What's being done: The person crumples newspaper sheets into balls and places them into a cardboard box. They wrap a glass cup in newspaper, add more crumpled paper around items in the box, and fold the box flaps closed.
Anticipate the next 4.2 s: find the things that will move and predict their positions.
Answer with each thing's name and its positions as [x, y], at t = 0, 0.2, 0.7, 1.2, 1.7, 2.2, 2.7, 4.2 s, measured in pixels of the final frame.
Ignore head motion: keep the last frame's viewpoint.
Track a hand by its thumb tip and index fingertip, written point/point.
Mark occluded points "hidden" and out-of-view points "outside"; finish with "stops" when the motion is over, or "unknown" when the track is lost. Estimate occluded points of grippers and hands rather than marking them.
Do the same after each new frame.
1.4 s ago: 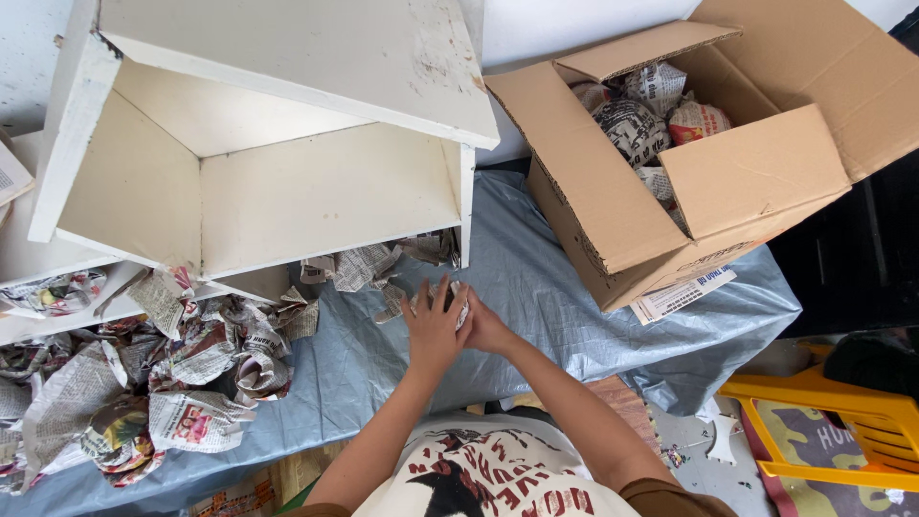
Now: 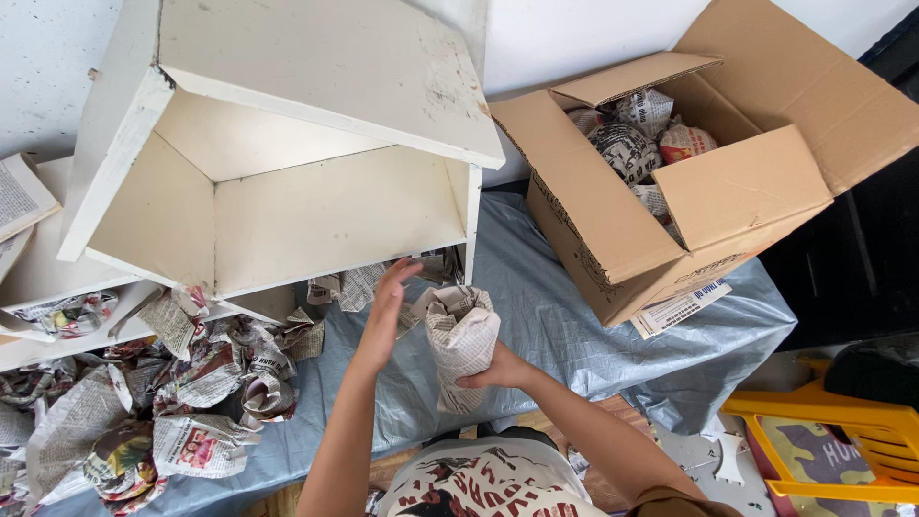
newspaper-wrapped glass cup: [461, 345] [471, 350] [513, 327] [486, 314] [313, 225] [268, 229] [268, 234] [268, 221]
left hand: [408, 290]/[416, 268] [412, 301]/[451, 282] [519, 353]/[479, 281] [523, 342]/[504, 308] [298, 277]/[271, 253] [262, 290]/[254, 257] [281, 284]/[254, 255] [275, 310]/[248, 283]
right hand: [462, 385]/[452, 334] [486, 394]/[453, 353] [502, 389]/[508, 322] [496, 351]/[512, 286] [289, 233]/[295, 212] [237, 172]/[289, 181] [246, 174]/[290, 147] [236, 178]/[280, 144]

